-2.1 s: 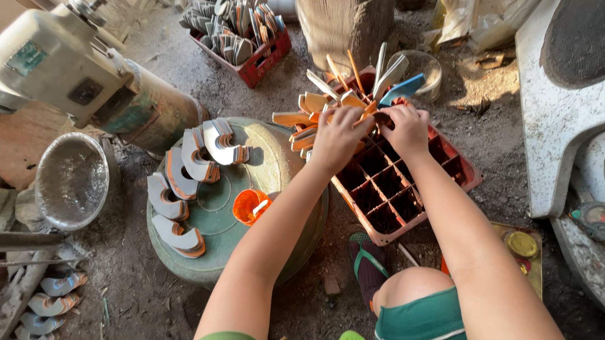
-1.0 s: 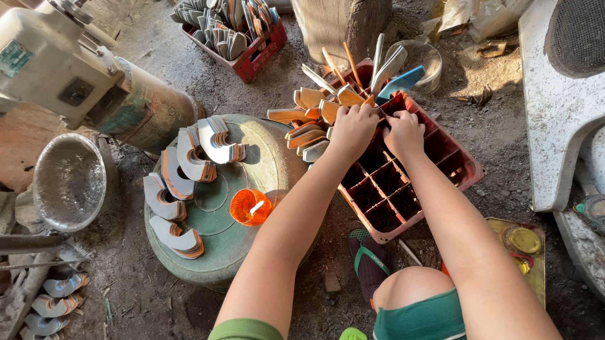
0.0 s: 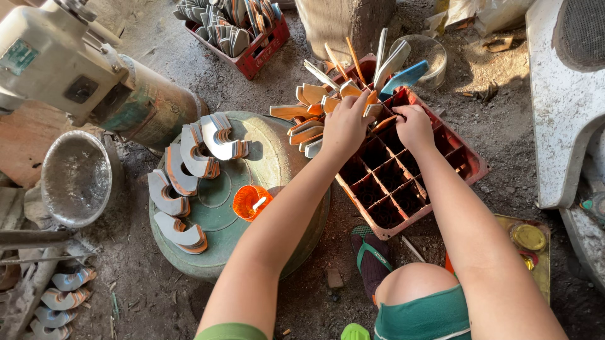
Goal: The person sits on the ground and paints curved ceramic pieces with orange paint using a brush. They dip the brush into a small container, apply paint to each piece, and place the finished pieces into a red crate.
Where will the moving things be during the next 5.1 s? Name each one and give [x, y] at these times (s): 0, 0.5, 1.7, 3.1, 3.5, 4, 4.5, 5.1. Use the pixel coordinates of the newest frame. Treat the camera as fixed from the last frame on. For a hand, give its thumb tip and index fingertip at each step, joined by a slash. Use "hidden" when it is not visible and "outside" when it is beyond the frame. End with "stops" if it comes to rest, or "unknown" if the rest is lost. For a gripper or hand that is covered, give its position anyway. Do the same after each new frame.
gray curved piece: hidden hidden hidden [191, 217] [224, 245] [216, 246] [188, 253] [145, 233]
orange and gray curved piece: hidden hidden hidden [126, 270] [185, 277] [179, 258] [168, 265] [105, 336]
left hand: [370, 118]/[369, 97] [239, 200]/[237, 176] [153, 215]/[140, 204] [173, 241]/[168, 236] [221, 236]/[236, 239] [211, 250]/[215, 244] [189, 265]/[189, 256] [140, 238]/[143, 236]
right hand: [399, 119]/[395, 109] [388, 119]/[394, 112] [275, 147]/[272, 144] [205, 244]/[207, 236] [223, 244]/[226, 250] [233, 233]/[233, 237] [224, 256]/[228, 238] [182, 257]/[168, 236]

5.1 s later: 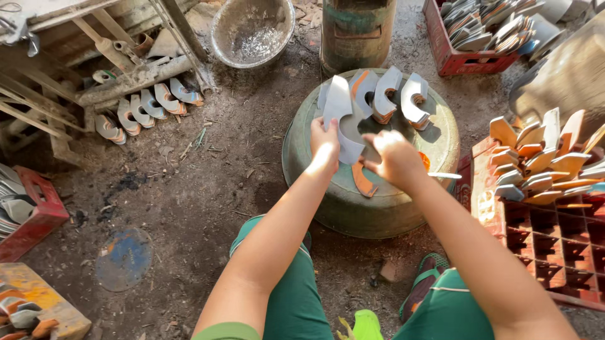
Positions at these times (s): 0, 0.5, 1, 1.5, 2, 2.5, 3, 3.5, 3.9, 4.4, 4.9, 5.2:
toothbrush with white and teal handle: [442, 175] [442, 175] [442, 175] [442, 175] [433, 178] [423, 169] [445, 165] [463, 175] [486, 154] [447, 177] [454, 166] [466, 153]
gray curved piece: [337, 118] [364, 103] [441, 122] [467, 130] [419, 127] [406, 139] [401, 140] [410, 132] [410, 114] stops
left hand: [334, 118]/[330, 118] [372, 118]/[358, 102] [428, 147]/[436, 116] [425, 170]/[443, 139] [389, 160]/[398, 130] [386, 169]/[385, 147] [376, 162]/[377, 157] [376, 156]/[382, 146] [382, 152]/[384, 137] [379, 150]/[386, 134] stops
right hand: [365, 163]/[369, 139] [415, 129]/[402, 127] [445, 112]/[438, 111] [499, 111]/[474, 104] [438, 158]/[443, 157] [442, 174]/[438, 174] [475, 167]/[464, 167] [485, 189]/[482, 192] [510, 170]/[510, 162] [472, 183]/[461, 180] [471, 173]/[468, 170] [488, 162]/[490, 158]

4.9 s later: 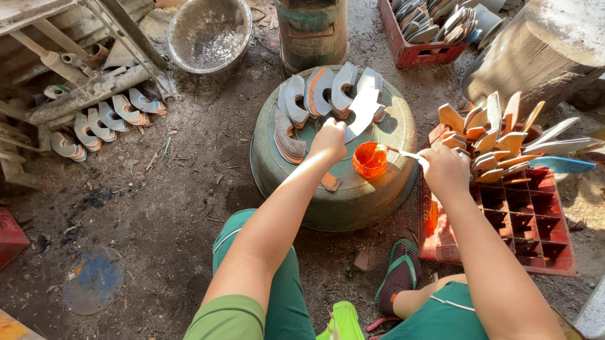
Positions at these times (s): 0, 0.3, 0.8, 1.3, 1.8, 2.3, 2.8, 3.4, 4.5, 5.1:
toothbrush with white and teal handle: [405, 154] [411, 140] [403, 159] [417, 129] [413, 154] [400, 147] [403, 141] [389, 148] [391, 139] [406, 132]
gray curved piece: [363, 110] [363, 110] [360, 105] [358, 106] [358, 106] [359, 106] [364, 115] [370, 122] stops
left hand: [337, 143]/[341, 132] [336, 142]/[341, 131] [336, 140]/[339, 127] [333, 141]/[337, 128] [331, 141]/[335, 127] [332, 142]/[336, 131] [335, 147]/[340, 135] [335, 151]/[352, 132] [343, 155]/[355, 141] [335, 156]/[352, 139]
right hand: [423, 158]/[419, 156] [434, 146]/[435, 143] [426, 163]/[423, 158] [440, 147]/[441, 144] [429, 164]/[427, 165] [419, 159]/[419, 155] [414, 157]/[413, 149] [407, 156]/[408, 151] [410, 146]/[408, 140] [421, 141]/[424, 134]

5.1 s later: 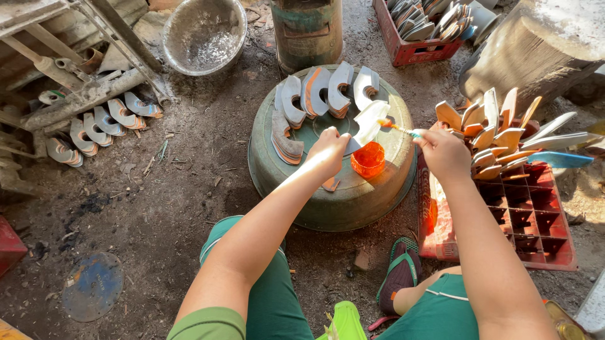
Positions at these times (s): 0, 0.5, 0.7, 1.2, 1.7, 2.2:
toothbrush with white and teal handle: [403, 130] [400, 138] [404, 133] [396, 147] [417, 127] [395, 137]
gray curved piece: [369, 125] [375, 132] [378, 135] [378, 127] [380, 121] [370, 118]
left hand: [332, 156]/[349, 139] [337, 153]/[347, 145] [340, 154]/[351, 146] [340, 160]/[348, 145] [344, 153]/[355, 135] [346, 155]/[347, 143]
right hand: [418, 139]/[421, 132] [415, 144]/[417, 136] [417, 142]/[419, 134] [411, 150]/[413, 145] [426, 138]/[427, 130] [408, 146]/[407, 140]

